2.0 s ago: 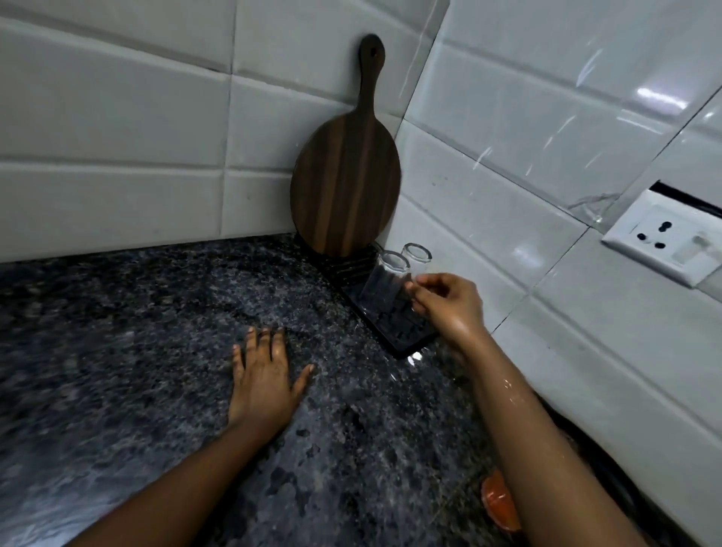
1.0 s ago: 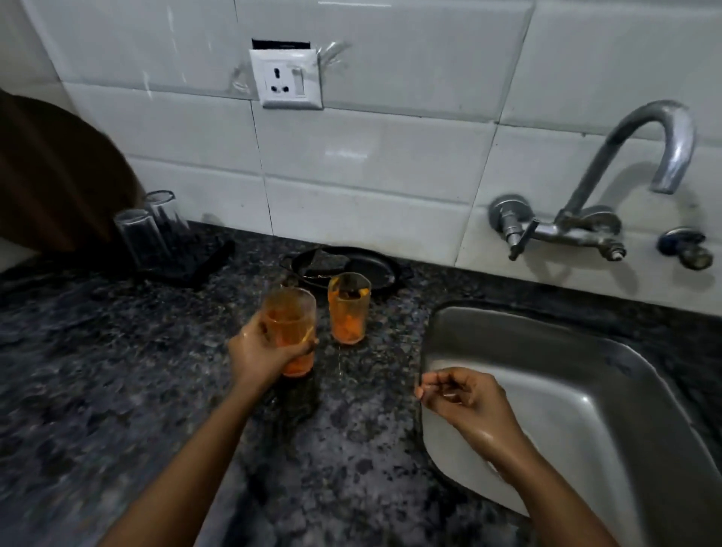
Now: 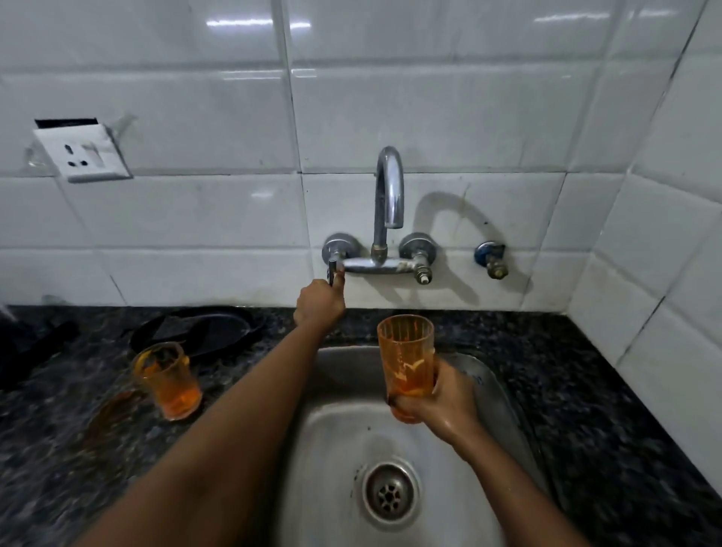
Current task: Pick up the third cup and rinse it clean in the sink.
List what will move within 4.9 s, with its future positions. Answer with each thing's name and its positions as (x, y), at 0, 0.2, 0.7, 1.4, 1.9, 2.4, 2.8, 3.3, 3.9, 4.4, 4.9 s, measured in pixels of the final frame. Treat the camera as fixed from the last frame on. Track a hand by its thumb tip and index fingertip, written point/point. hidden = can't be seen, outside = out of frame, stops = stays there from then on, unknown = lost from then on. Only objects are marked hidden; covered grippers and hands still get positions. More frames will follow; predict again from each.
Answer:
tall ribbed glass tumbler: (407, 367) (402, 368) (392, 399) (394, 399) (394, 368) (390, 364) (396, 362) (392, 358) (412, 367) (407, 349) (410, 343)
chrome tap lever handle: (333, 272) (323, 283) stops
left hand: (345, 268)/(330, 306) (327, 270)/(358, 305) (354, 344)/(369, 361) (394, 338)/(388, 363) (402, 313)/(390, 335) (391, 304)/(382, 330) (410, 307)/(398, 339) (370, 394)/(412, 357) (367, 370)/(386, 370) (415, 357)/(429, 352) (416, 345)/(422, 353)
right hand: (391, 402)/(407, 377) (380, 403)/(398, 374) (374, 436)/(396, 402) (377, 439)/(395, 393) (380, 400)/(398, 365) (375, 395)/(392, 361) (372, 384)/(396, 362) (395, 378)/(391, 333) (422, 370)/(415, 328) (406, 356)/(403, 314) (395, 366)/(408, 317)

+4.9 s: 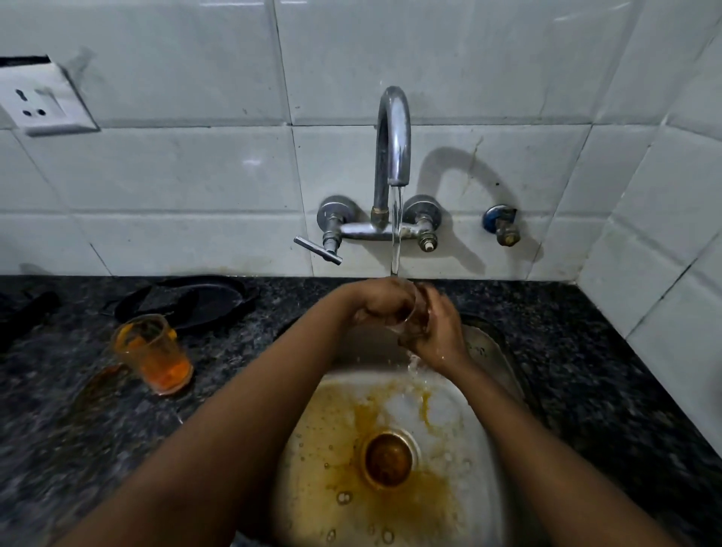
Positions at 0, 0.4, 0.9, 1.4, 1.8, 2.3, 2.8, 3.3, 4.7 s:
tall ribbed glass tumbler: (413, 315) (409, 321) (401, 320) (399, 337) (406, 394) (390, 337) (402, 327) (400, 329) (400, 335)
left hand: (420, 317)/(427, 326) (416, 329)/(423, 319) (404, 274)/(401, 310) (412, 279)/(404, 302) (382, 337)/(395, 357) (395, 279)/(394, 297) (413, 265)/(400, 299) (419, 281)/(406, 298) (376, 352)/(418, 334)
right hand: (396, 338)/(410, 287) (394, 350)/(401, 289) (378, 350)/(420, 276) (379, 377)/(407, 301) (397, 392)/(396, 356) (368, 390)/(407, 303) (389, 367)/(423, 326) (378, 370)/(394, 351) (410, 353)/(404, 303)

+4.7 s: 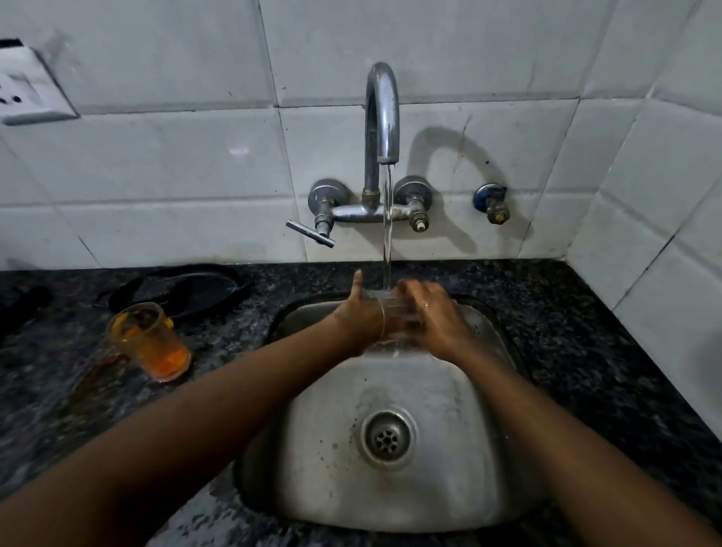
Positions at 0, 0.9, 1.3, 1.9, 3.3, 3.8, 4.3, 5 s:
tall ribbed glass tumbler: (395, 315) (405, 308) (387, 312) (398, 316) (375, 321) (398, 299) (400, 310) (392, 307)
left hand: (371, 332)/(412, 313) (411, 325)/(421, 316) (383, 260)/(392, 278) (397, 258)/(397, 287) (347, 283)/(348, 283) (378, 254)/(386, 271) (393, 246)/(379, 277) (399, 248)/(392, 281)
right hand: (404, 331)/(397, 283) (405, 331)/(397, 279) (378, 344)/(399, 265) (378, 359)/(407, 307) (380, 296)/(375, 316) (381, 326)/(410, 294) (382, 342)/(395, 310) (373, 345)/(402, 306)

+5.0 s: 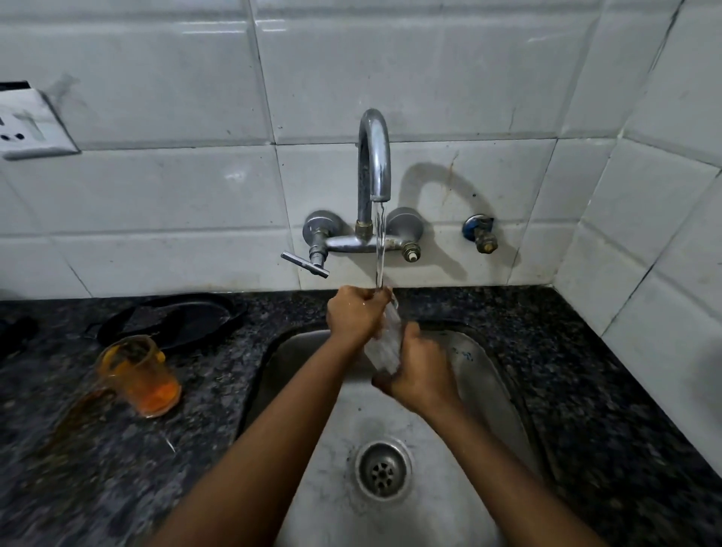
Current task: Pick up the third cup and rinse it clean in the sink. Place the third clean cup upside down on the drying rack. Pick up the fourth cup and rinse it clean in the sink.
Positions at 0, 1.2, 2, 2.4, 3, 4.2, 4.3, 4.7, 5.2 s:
tall ribbed glass tumbler: (386, 337) (353, 372) outside outside outside outside stops
glass tumbler: (140, 377) (140, 377) (140, 377) (140, 377) (140, 377) (144, 372) (155, 379) (338, 404) (407, 340)
chrome tap lever handle: (305, 265) (305, 265) (305, 265) (305, 265) (305, 265) (305, 265) (305, 265) (305, 265) (318, 255)
left hand: (392, 279)/(386, 311) (297, 274)/(284, 270) outside outside outside (147, 381)/(117, 351) (161, 384)/(133, 360) (359, 444)/(333, 382) (318, 256)/(318, 300)
right hand: (368, 376)/(396, 336) (327, 378)/(343, 328) outside outside outside (234, 398)/(232, 384) (242, 427)/(250, 403) (317, 476)/(333, 413) (386, 377)/(400, 350)

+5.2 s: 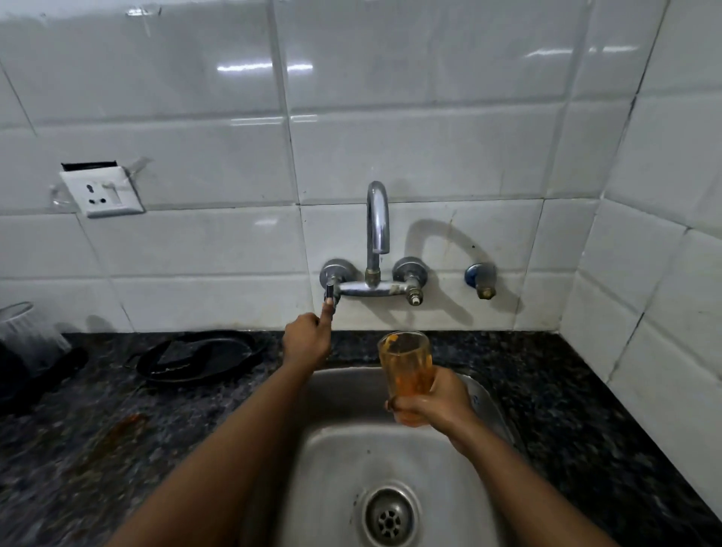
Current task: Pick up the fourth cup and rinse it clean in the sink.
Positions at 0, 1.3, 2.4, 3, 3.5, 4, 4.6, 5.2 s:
glass tumbler: (408, 377) (392, 386) (400, 392) (392, 392) (406, 378) (407, 392) (402, 367) (385, 381)
left hand: (330, 298)/(329, 337) (367, 406)/(410, 383) (399, 346)/(392, 365) (422, 349)/(412, 385) (400, 405)/(419, 389) (374, 379)/(389, 393) (396, 382)/(414, 362) (381, 329)/(379, 361)
right hand: (387, 409)/(400, 385) (395, 398)/(391, 358) (383, 423)/(399, 396) (392, 425)/(395, 384) (397, 398)/(397, 354) (428, 383)/(409, 353) (406, 384)/(395, 339) (373, 412)/(389, 345)

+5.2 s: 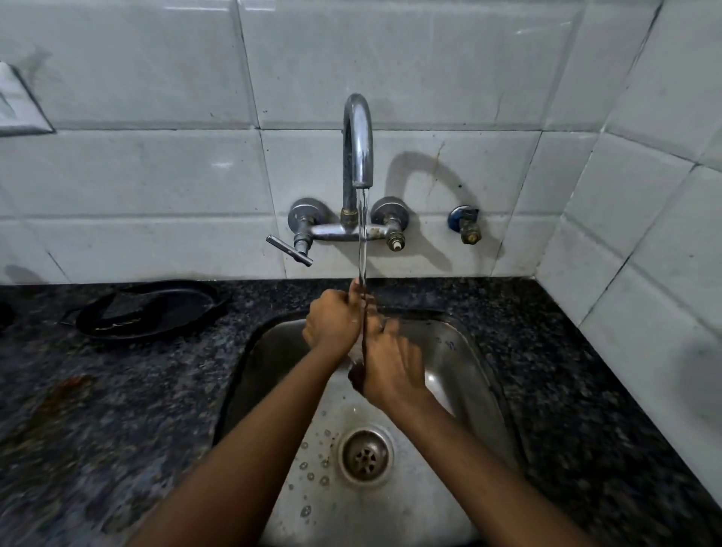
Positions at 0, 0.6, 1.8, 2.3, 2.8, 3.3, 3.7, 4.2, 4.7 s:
glass tumbler: (363, 333) (370, 334) (369, 323) (379, 303) (371, 319) (374, 313) (373, 308) (369, 324) (366, 319)
left hand: (360, 278)/(358, 312) (376, 282)/(371, 306) (351, 338)/(392, 322) (383, 269)/(388, 288) (367, 261)/(369, 285) (347, 342)/(382, 315) (368, 322)/(386, 313) (355, 264)/(352, 291) (319, 248)/(348, 255)
right hand: (351, 366)/(369, 294) (340, 378)/(373, 302) (374, 339)/(366, 298) (365, 332)/(398, 290) (356, 347)/(361, 323) (375, 335)/(366, 283) (363, 335)/(375, 279) (350, 348)/(355, 320) (353, 360)/(362, 311)

